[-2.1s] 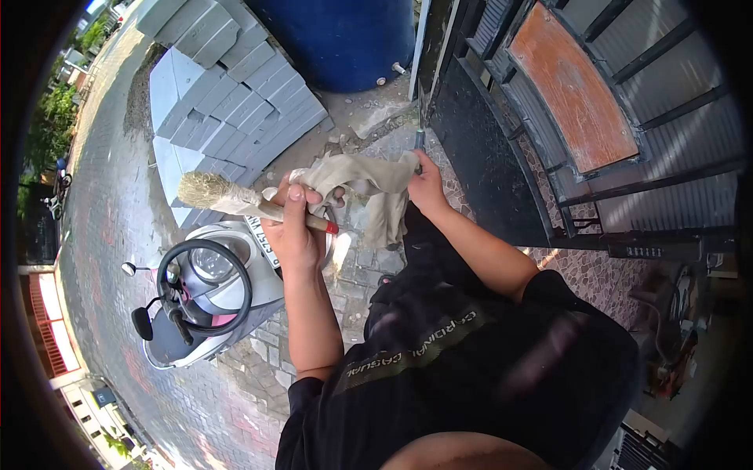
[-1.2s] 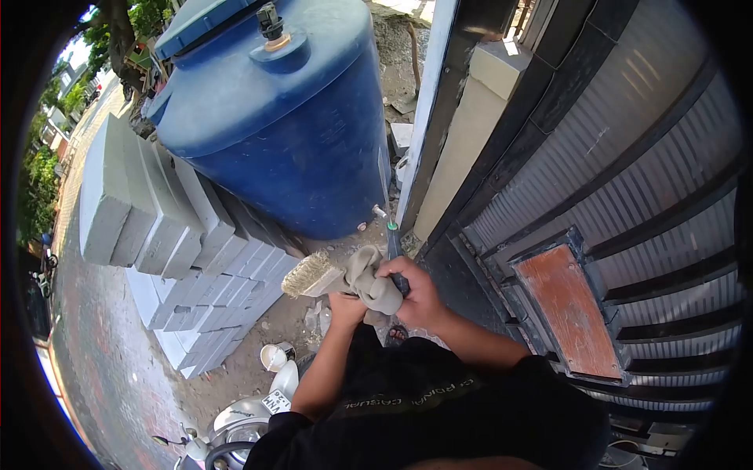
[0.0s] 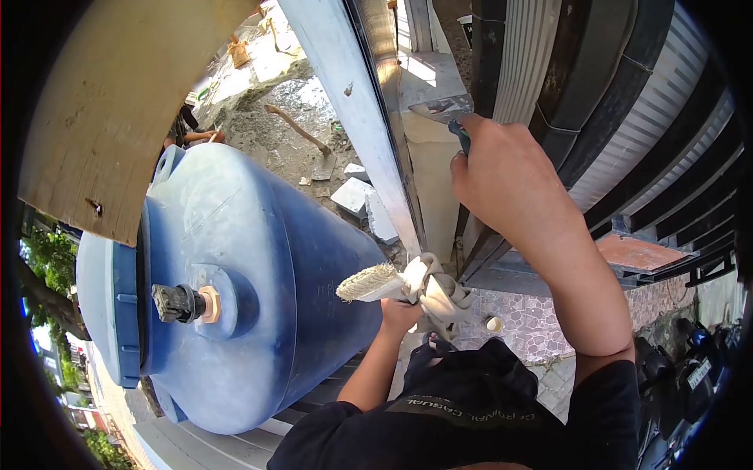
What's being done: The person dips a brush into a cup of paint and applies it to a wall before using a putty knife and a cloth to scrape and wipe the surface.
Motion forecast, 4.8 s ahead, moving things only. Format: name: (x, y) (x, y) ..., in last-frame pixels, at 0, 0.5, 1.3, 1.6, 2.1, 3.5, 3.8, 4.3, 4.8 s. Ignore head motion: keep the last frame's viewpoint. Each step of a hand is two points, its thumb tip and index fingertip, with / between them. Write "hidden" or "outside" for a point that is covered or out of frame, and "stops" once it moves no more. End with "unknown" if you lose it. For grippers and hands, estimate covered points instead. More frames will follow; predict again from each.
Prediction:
scrub brush with pale bristles: (373, 284) (392, 294) (404, 298) (401, 306) (403, 308) (402, 327) (382, 333) (377, 327) (399, 322)
beige cloth rag: (439, 294) (452, 306) (455, 316) (451, 319) (450, 322) (446, 337) (430, 335) (428, 331) (442, 330)
putty knife with green-black handle: (451, 121) (432, 106) (443, 41) hidden hidden hidden hidden hidden (459, 133)
left hand: (432, 295)/(421, 274) (440, 307)/(432, 285) (437, 320)/(432, 298) (434, 323)/(430, 302) (429, 328)/(428, 308) (428, 345)/(422, 322) (417, 344)/(409, 321) (414, 339)/(406, 315) (426, 338)/(418, 309)
right hand: (471, 157)/(477, 146) (451, 130)/(460, 118) (453, 29)/(447, 22) (441, 44)/(431, 30) (429, 57)/(434, 41) (439, 49)/(448, 44) (476, 83)/(465, 69) (470, 105)/(472, 96) (483, 154)/(477, 144)

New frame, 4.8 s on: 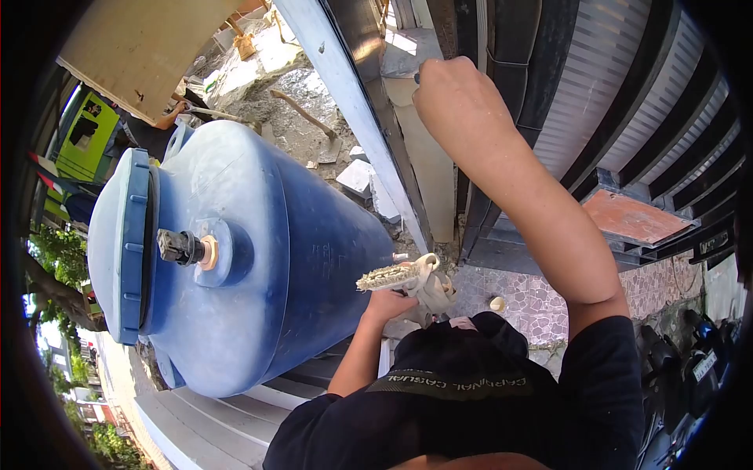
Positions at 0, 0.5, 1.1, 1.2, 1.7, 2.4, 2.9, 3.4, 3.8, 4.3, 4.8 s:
scrub brush with pale bristles: (388, 278) (397, 282) (405, 274) (406, 275) (404, 278) (404, 275) (404, 277) (405, 273) (424, 267) (417, 288) (400, 249)
beige cloth rag: (432, 288) (436, 293) (438, 289) (438, 289) (435, 292) (432, 289) (432, 290) (432, 289) (454, 284) (463, 288) (438, 271)
putty knife with green-black handle: (416, 78) hidden hidden hidden hidden hidden hidden (394, 30) (432, 60) (434, 68) (413, 53)
left hand: (415, 295)/(408, 266) (418, 301)/(415, 273) (421, 298)/(419, 273) (422, 298)/(419, 273) (417, 298)/(416, 275) (416, 296)/(417, 273) (415, 298)/(416, 275) (415, 295)/(416, 274) (437, 294)/(437, 268) (456, 298)/(442, 276) (419, 279)/(418, 252)
right hand: (439, 93)/(434, 86) (417, 47)/(421, 39) (404, 8)/outside (405, 2)/outside (400, 16)/(407, 14) outside (401, 7)/outside (415, 32)/(421, 29) (451, 114)/(455, 78) (448, 120)/(450, 81) (426, 82)/(433, 61)

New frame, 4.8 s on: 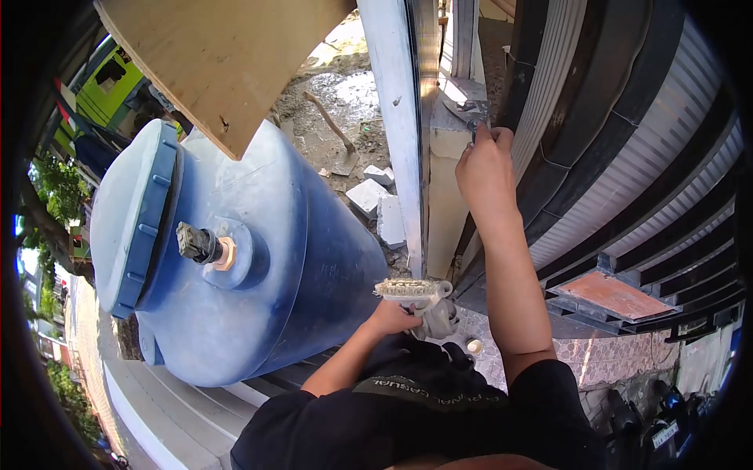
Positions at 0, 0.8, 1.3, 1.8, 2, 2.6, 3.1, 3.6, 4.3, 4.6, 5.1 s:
scrub brush with pale bristles: (407, 289) (402, 279) (396, 279) (396, 281) (402, 279) (402, 283) (399, 281) (402, 279) (399, 269) (399, 271) (396, 278)
beige cloth rag: (438, 316) (423, 308) (415, 307) (417, 311) (422, 309) (419, 313) (414, 312) (416, 311) stops
putty knife with green-black handle: (471, 120) (469, 101) (470, 96) (471, 100) (466, 81) hidden hidden (472, 133) (465, 143) (479, 130) (472, 187)
left hand: (419, 319)/(424, 296) (407, 307)/(418, 288) (401, 307)/(412, 287) (401, 307)/(409, 290) (403, 309)/(412, 290) (401, 310)/(411, 291) (400, 310)/(411, 288) (402, 307)/(413, 287) (405, 299)/(415, 276) (405, 299)/(414, 279) (400, 307)/(408, 286)
right hand: (476, 152)/(486, 131) (477, 121)/(482, 110) (476, 119)/(480, 111) (478, 126)/(483, 112) (476, 104)/(481, 95) (476, 81)/(489, 73) (488, 92)/(492, 89) (492, 137)/(496, 131) (485, 166)/(486, 157) (493, 172)/(500, 147) (465, 233)/(473, 212)

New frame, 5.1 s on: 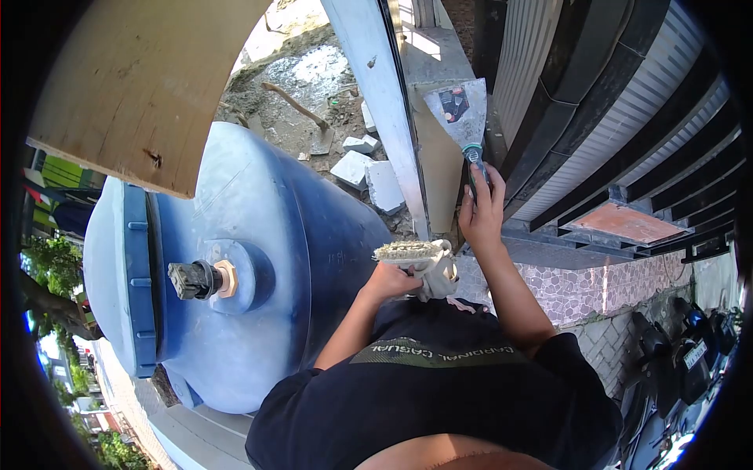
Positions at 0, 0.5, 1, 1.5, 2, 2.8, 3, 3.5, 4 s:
putty knife with green-black handle: (468, 139) (461, 136) (462, 134) (480, 107) (446, 66) (464, 118) (483, 136) (462, 126) (461, 127)
right hand: (470, 189)/(475, 166) (465, 184)/(468, 161) (466, 181)/(469, 160) (475, 157)/(484, 131) (457, 82)/(467, 68) (472, 181)/(479, 155) (491, 201)/(500, 173) (471, 187)/(479, 162) (467, 186)/(473, 165)

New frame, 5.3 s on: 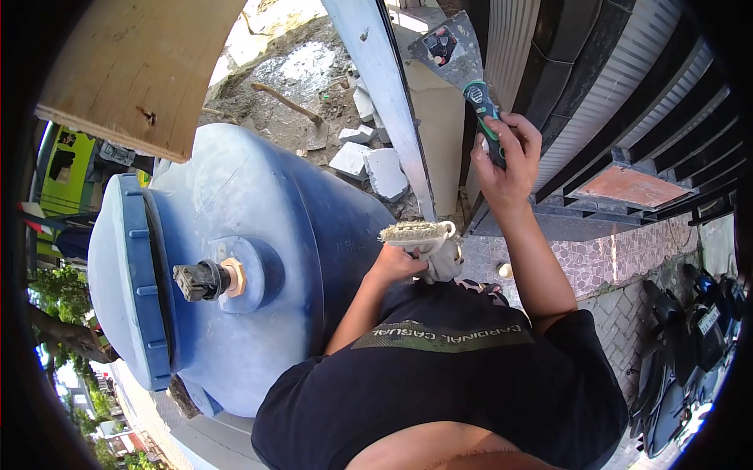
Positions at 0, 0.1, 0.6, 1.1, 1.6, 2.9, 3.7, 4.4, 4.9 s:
scrub brush with pale bristles: (414, 233) (413, 233) (417, 231) (407, 229) (405, 239) (417, 241) (409, 233) (398, 238) (393, 238)
putty knife with green-black handle: (471, 85) (469, 89) (453, 85) (496, 104) (482, 143) (470, 101) (487, 107) (410, 69) (408, 67)
left hand: (425, 262)/(430, 238) (425, 262)/(429, 238) (427, 260)/(433, 236) (424, 257)/(427, 232) (422, 267)/(424, 240) (430, 266)/(433, 241) (428, 262)/(431, 235) (419, 263)/(418, 235) (414, 264)/(412, 237)
right hand: (481, 142)/(490, 121) (481, 144)/(488, 124) (466, 143)/(469, 124) (507, 158)/(528, 145) (530, 174)/(511, 167) (502, 112)/(506, 109) (515, 98)/(531, 89) (419, 77)/(420, 66) (414, 76)/(416, 66)

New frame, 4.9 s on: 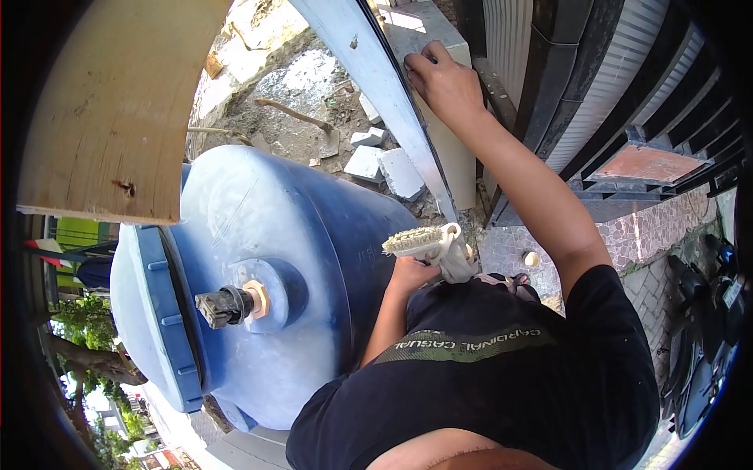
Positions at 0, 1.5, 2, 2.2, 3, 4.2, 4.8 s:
scrub brush with pale bristles: (414, 242) (419, 241) (402, 247) (402, 243) (377, 238) (419, 167) (432, 187)
beige cloth rag: (455, 257) (456, 258) (452, 254) (454, 248) (450, 146) (454, 110) (453, 123)
putty knife with green-black handle: (407, 67) (495, 195) (478, 193) (486, 197) (476, 157) (457, 194) (468, 203)
left hand: (438, 266)/(433, 239) (439, 266)/(438, 242) (438, 260)/(431, 238) (443, 254)/(435, 234) (446, 227)/(438, 204) (450, 185)/(442, 163) (451, 193)/(449, 176)
right hand: (415, 76)/(416, 65) (496, 202)/(496, 191) (471, 194)/(475, 187) (479, 202)/(483, 196) (470, 100)/(486, 83) (445, 86)/(454, 62) (442, 99)/(452, 77)

